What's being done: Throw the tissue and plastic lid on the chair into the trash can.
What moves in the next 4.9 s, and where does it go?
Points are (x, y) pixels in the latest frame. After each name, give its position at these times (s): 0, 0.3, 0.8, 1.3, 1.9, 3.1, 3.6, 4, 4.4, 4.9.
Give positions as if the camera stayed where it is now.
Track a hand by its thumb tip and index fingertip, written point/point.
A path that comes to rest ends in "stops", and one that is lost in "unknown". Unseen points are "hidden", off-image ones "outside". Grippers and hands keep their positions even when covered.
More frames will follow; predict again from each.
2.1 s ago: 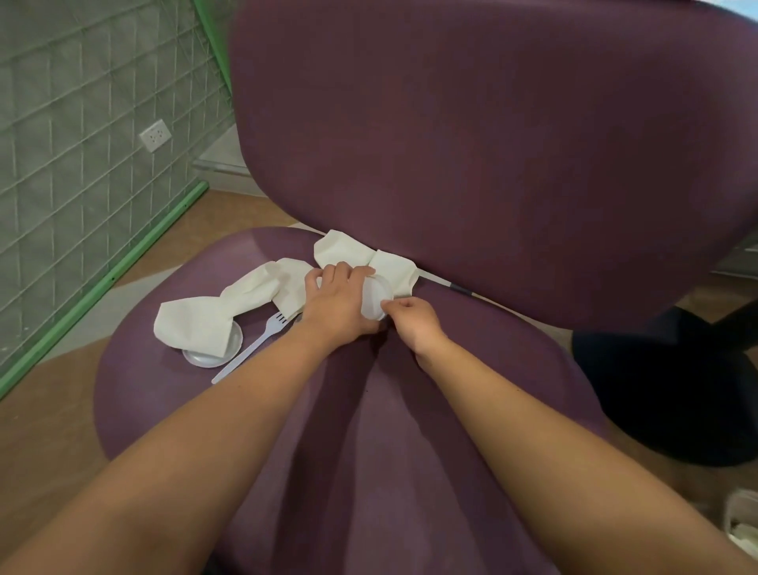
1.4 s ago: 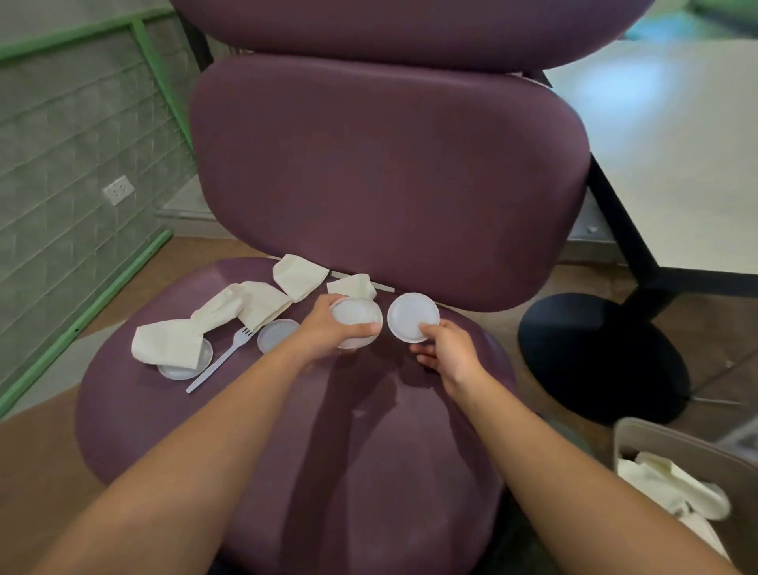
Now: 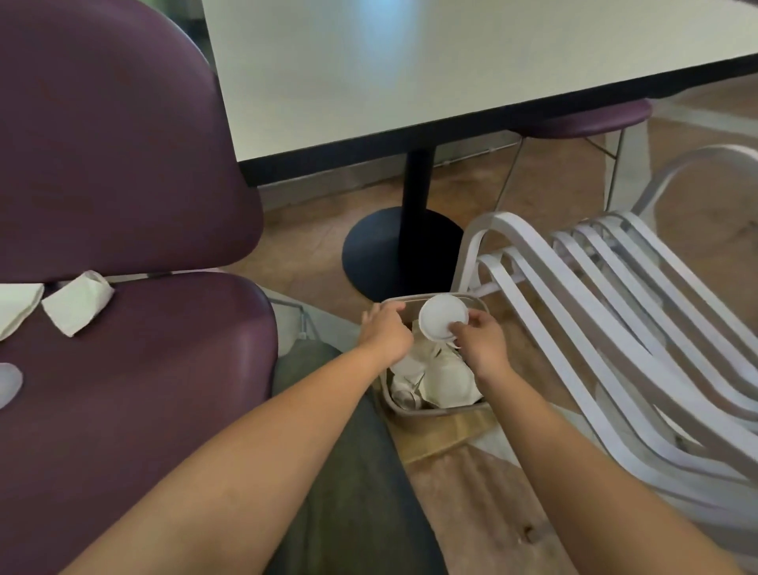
round white plastic lid: (443, 318) (403, 347) hidden hidden hidden hidden hidden hidden hidden hidden
round white plastic lid: (7, 384) (7, 384) (7, 384) (7, 384) (3, 386) (207, 308) (364, 301) (409, 317) (451, 333) hidden
white folded tissue: (78, 302) (78, 302) (78, 302) (78, 302) (80, 303) (243, 300) (417, 338) (418, 371) stops
left hand: (397, 325)/(401, 298) (370, 305)/(373, 286) (167, 327)/(175, 308) outside (4, 386)/outside (187, 309)/(171, 288) (347, 300)/(340, 277) (394, 314)/(390, 290) (405, 313)/(408, 297) (373, 299)/(381, 288)
right hand: (450, 325)/(456, 315) (414, 320)/(418, 311) (239, 295)/(233, 292) (119, 321)/(122, 313) (71, 300)/(110, 282) (270, 287)/(281, 284) (438, 326)/(449, 320) (438, 309)/(438, 299) (470, 318)/(465, 311) (430, 312)/(422, 301)

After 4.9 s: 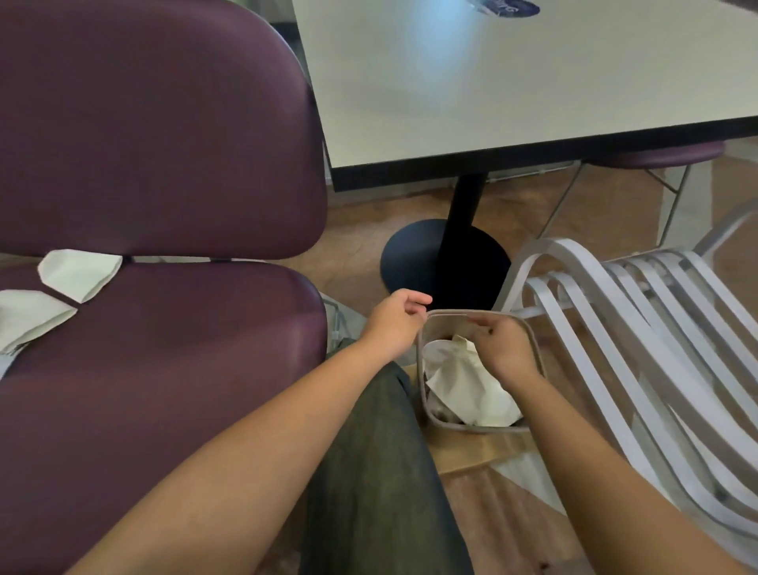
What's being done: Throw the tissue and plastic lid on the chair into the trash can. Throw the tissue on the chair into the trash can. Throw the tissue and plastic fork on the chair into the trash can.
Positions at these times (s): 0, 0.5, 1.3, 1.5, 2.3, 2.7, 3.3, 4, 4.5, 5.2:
white folded tissue: outside outside outside outside outside outside (195, 297) (429, 317) (479, 332) (502, 355)
white folded tissue: (31, 318) (31, 318) (31, 318) (31, 318) (19, 295) (64, 306) (266, 288) (470, 332) (459, 390) (459, 390)
left hand: (422, 308)/(431, 298) (233, 294)/(238, 284) outside outside outside outside (188, 270)/(161, 270) (427, 293)/(406, 284) (468, 305)/(457, 302) (363, 272)/(370, 268)
right hand: (476, 327)/(468, 315) (271, 300)/(263, 288) (53, 354)/(42, 353) (40, 333)/(36, 320) (7, 311)/(14, 290) (52, 304)/(56, 281) (260, 290)/(272, 275) (473, 332)/(486, 327) (506, 328)/(498, 320) (406, 289)/(403, 276)

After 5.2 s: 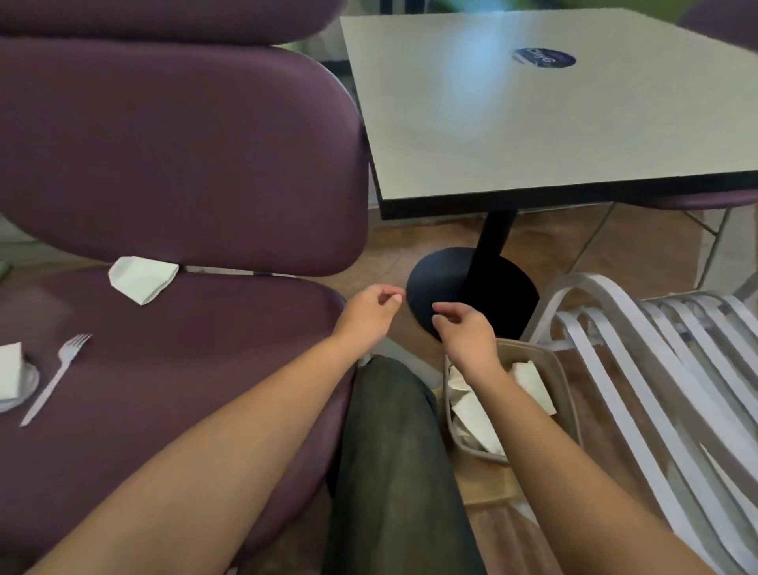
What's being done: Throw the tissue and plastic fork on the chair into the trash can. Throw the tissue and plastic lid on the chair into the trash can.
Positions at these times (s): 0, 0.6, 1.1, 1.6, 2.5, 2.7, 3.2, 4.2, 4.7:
white folded tissue: (9, 370) (9, 370) outside (15, 371) (80, 350) (195, 317) (411, 299) (518, 398) hidden
white plastic fork: (56, 378) (56, 378) (56, 378) (52, 378) (159, 355) (235, 333) (446, 329) hidden hidden
left hand: (398, 294)/(405, 291) (153, 316)/(163, 310) outside (7, 379)/outside (55, 342)/(25, 346) (151, 316)/(154, 315) (407, 304)/(390, 289) (475, 353)/(474, 331) (369, 300)/(371, 288)
right hand: (439, 313)/(436, 301) (204, 322)/(200, 317) (81, 384)/(77, 380) (34, 379)/(51, 366) (153, 357)/(151, 355) (232, 336)/(230, 333) (444, 329)/(445, 326) (514, 394)/(518, 382) (404, 320)/(405, 305)

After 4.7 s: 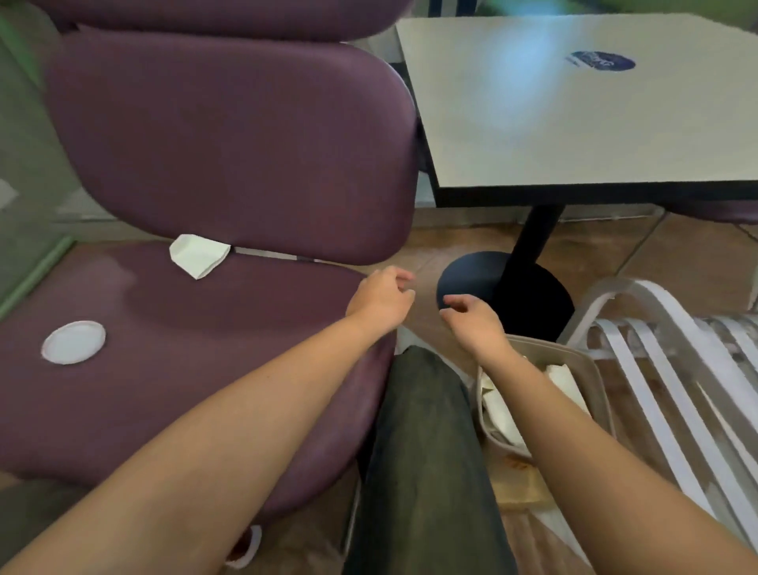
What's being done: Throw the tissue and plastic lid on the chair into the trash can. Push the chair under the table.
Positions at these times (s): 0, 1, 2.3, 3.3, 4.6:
round white plastic lid: (73, 341) (68, 333) (141, 299) (466, 323) (560, 369)
white folded tissue: (198, 255) (198, 255) (204, 247) (513, 342) (510, 393)
left hand: (411, 287)/(414, 276) (98, 345)/(84, 322) (141, 298)/(127, 282) (457, 317)/(457, 298) (484, 321)/(493, 310)
right hand: (443, 309)/(445, 296) (191, 296)/(191, 285) (214, 252)/(222, 239) (538, 349)/(544, 335) (572, 370)/(577, 360)

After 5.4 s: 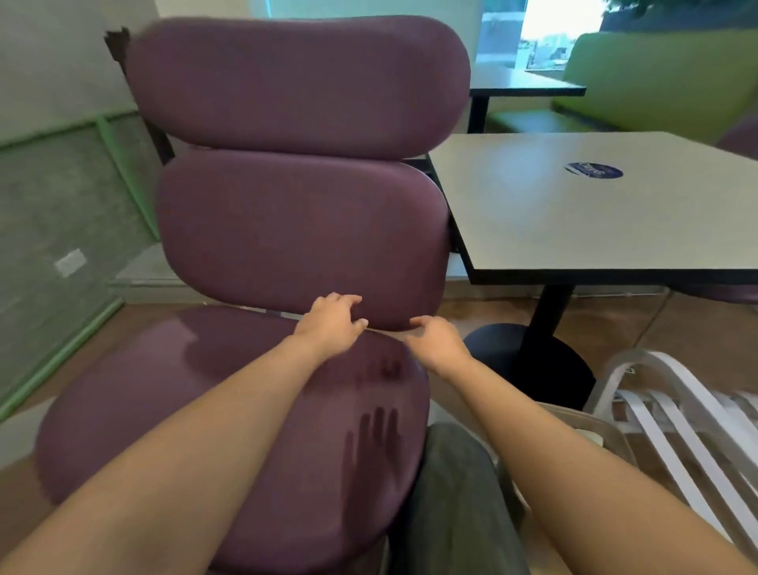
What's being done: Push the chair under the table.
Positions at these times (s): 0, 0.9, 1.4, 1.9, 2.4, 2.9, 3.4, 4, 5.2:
purple padded chair: (284, 312) (284, 312) (326, 226) (314, 233) (299, 236) (251, 216) (237, 212) (230, 210) (114, 221)
left hand: (364, 317)/(357, 294) (251, 89)/(240, 61) outside (278, 12)/(280, 28) (261, 18)/(257, 33) (198, 19)/(193, 32) (154, 21)/(159, 10) (119, 11)/(126, 39) outside
right hand: (404, 334)/(410, 319) (268, 98)/(277, 74) outside (296, 18)/(318, 26) (284, 22)/(306, 33) (223, 28)/(241, 29) (208, 24)/(224, 27) (169, 27)/(207, 21) outside/(31, 32)

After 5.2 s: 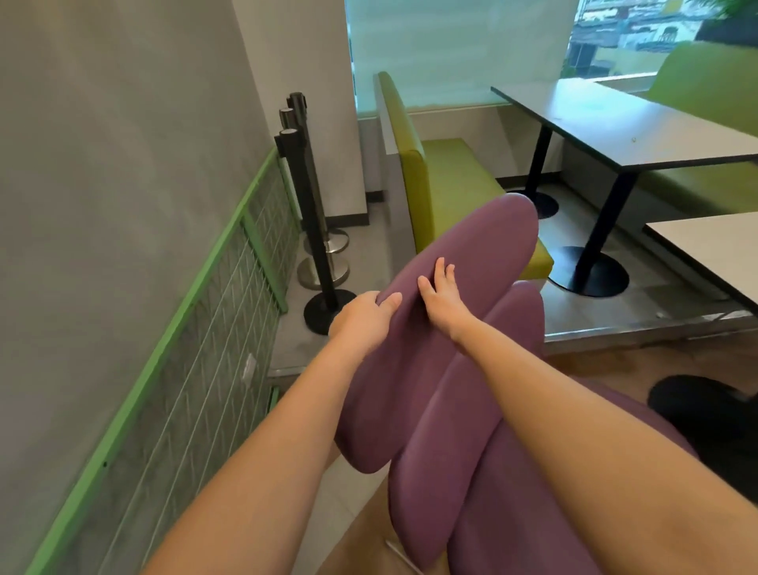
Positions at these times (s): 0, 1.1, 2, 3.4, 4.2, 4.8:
purple padded chair: (468, 409) (431, 454) outside outside hidden outside
left hand: (396, 290)/(390, 304) (368, 348)/(368, 321) outside/(416, 502) outside unknown
right hand: (420, 276)/(441, 258) (384, 356)/(407, 348) outside outside unknown

